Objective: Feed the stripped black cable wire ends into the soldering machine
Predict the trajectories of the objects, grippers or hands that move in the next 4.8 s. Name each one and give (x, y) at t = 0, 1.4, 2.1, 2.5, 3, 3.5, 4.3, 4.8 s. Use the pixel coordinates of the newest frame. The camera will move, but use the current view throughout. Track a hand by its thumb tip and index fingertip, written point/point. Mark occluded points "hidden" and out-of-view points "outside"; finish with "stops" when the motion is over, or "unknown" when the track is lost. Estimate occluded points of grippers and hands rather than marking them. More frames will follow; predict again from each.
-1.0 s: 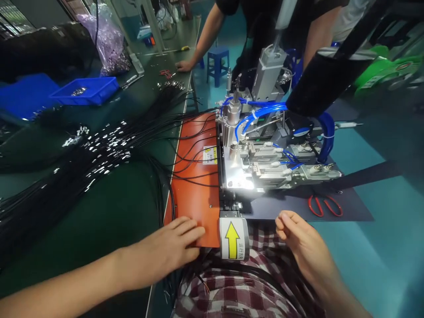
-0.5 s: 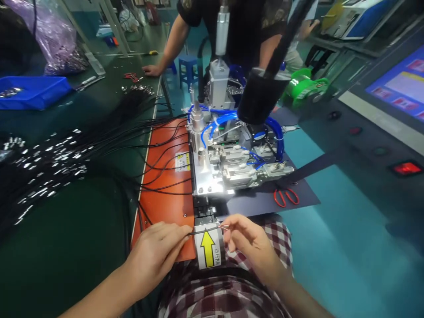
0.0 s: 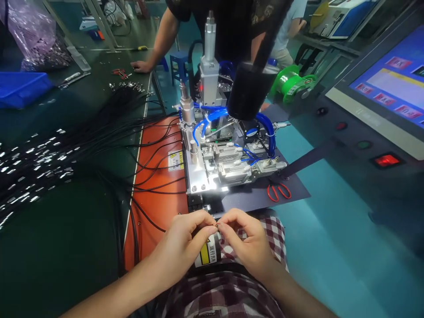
left hand: (216, 226)/(218, 236) (215, 220)/(208, 227) (212, 218)/(212, 219) (210, 216)/(210, 222) (209, 215)/(209, 220) (210, 215)/(210, 220) (210, 216)/(209, 224) (209, 217)/(208, 224)
right hand: (221, 224)/(221, 231) (222, 217)/(221, 224) (211, 222)/(214, 228) (210, 225)/(213, 232) (214, 216)/(216, 222) (213, 219)/(215, 224) (212, 222)/(214, 227) (212, 219)/(215, 223)

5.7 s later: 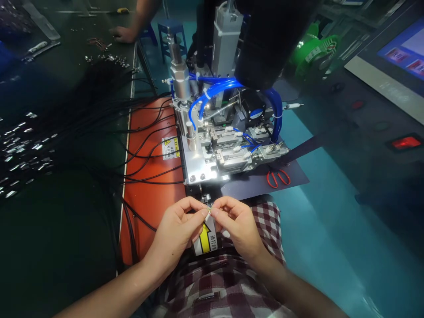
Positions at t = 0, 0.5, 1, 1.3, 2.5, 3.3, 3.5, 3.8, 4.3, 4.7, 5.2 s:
black cable with stripped end: (143, 222) (143, 221) (144, 218) (147, 216) (147, 211) stops
left hand: (209, 207)/(206, 216) (209, 207)/(208, 216) (214, 219)/(214, 219) (210, 219)/(213, 218) (195, 206)/(207, 196) (194, 208)/(207, 198) (195, 207)/(207, 198) (196, 207)/(207, 197) (196, 206)/(204, 202) stops
right hand: (210, 210)/(214, 214) (213, 208)/(212, 208) (215, 212)/(219, 221) (217, 213)/(221, 221) (210, 192)/(214, 200) (212, 193)/(212, 198) (212, 192)/(213, 198) (211, 191)/(214, 198) (207, 192)/(209, 198) (210, 192)/(211, 197) (214, 193)/(217, 203)

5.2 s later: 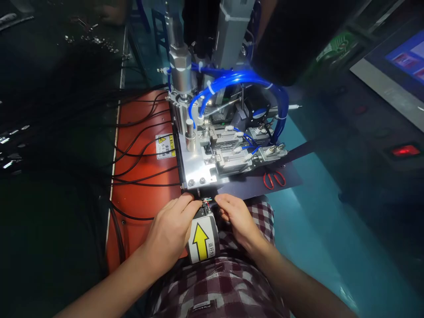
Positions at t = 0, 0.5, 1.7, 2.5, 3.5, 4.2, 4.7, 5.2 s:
black cable with stripped end: (136, 218) (136, 216) (136, 217) (142, 194) stops
black cable with stripped end: hidden hidden hidden hidden (165, 243) (130, 258) stops
left hand: (194, 210)/(203, 204) (193, 210)/(202, 203) (193, 213)/(203, 201) (164, 235)/(174, 211) (146, 255)/(157, 247) (217, 222)/(221, 216) (218, 230)/(221, 233) (218, 220)/(220, 226)
right hand: (213, 196)/(216, 206) (211, 201)/(214, 208) (210, 192)/(212, 202) (228, 193)/(223, 202) (245, 213)/(221, 223) (236, 211)/(231, 217) (219, 220)/(224, 227) (229, 210)/(226, 219)

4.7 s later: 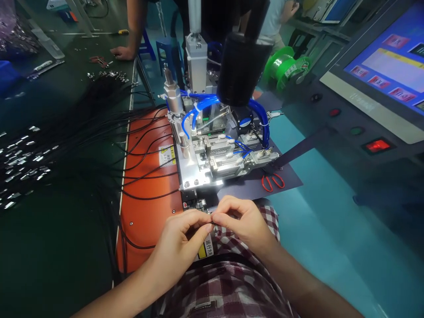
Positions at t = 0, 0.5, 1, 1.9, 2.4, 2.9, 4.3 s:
left hand: (211, 226)/(214, 229) (210, 216)/(213, 223) (210, 216)/(210, 222) (210, 215)/(207, 222) (207, 214)/(207, 222) (212, 223)/(211, 230) (209, 219)/(207, 227)
right hand: (211, 216)/(215, 222) (219, 208)/(219, 216) (212, 214)/(214, 222) (215, 214)/(216, 218) (211, 217)/(213, 220) stops

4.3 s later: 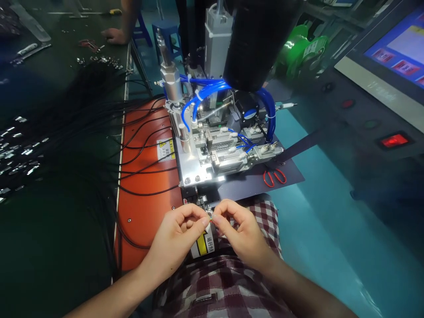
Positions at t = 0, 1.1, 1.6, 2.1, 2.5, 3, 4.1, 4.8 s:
black cable with stripped end: (134, 244) (134, 240) (133, 231) stops
left hand: (211, 217)/(208, 226) (200, 211)/(204, 210) (190, 208)/(202, 199) (189, 209)/(202, 199) (190, 209)/(202, 198) (190, 208)/(202, 198) (191, 209)/(201, 203) (190, 210)/(200, 203)
right hand: (212, 215)/(216, 223) (211, 203)/(216, 211) (207, 194)/(211, 201) (207, 195)/(210, 201) (207, 195)/(210, 201) (208, 195)/(210, 201) (211, 195)/(211, 199) (206, 193)/(207, 199)

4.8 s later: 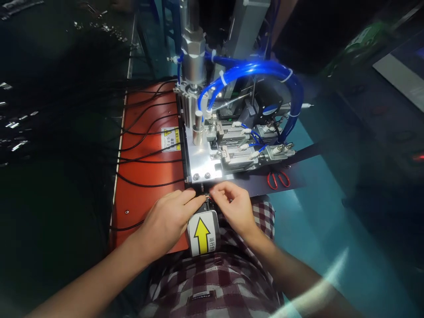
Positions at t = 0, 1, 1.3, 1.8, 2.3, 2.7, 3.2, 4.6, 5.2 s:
black cable with stripped end: (129, 227) (127, 229) (127, 229) (128, 228) (131, 229) (131, 229) (128, 230) (145, 196) (145, 196)
left hand: (194, 207)/(205, 200) (192, 205)/(206, 201) (193, 205)/(206, 200) (192, 205)/(205, 199) (193, 211)/(204, 202) (197, 211)/(209, 199) (185, 214)/(195, 199) (129, 242)/(149, 241) (99, 250)/(126, 248)
right hand: (212, 191)/(212, 197) (214, 197)/(216, 206) (216, 193)/(217, 201) (212, 190)/(215, 199) (213, 188)/(214, 198) (211, 189)/(214, 200) (211, 190)/(214, 199) (240, 200)/(236, 207) (244, 205)/(239, 211)

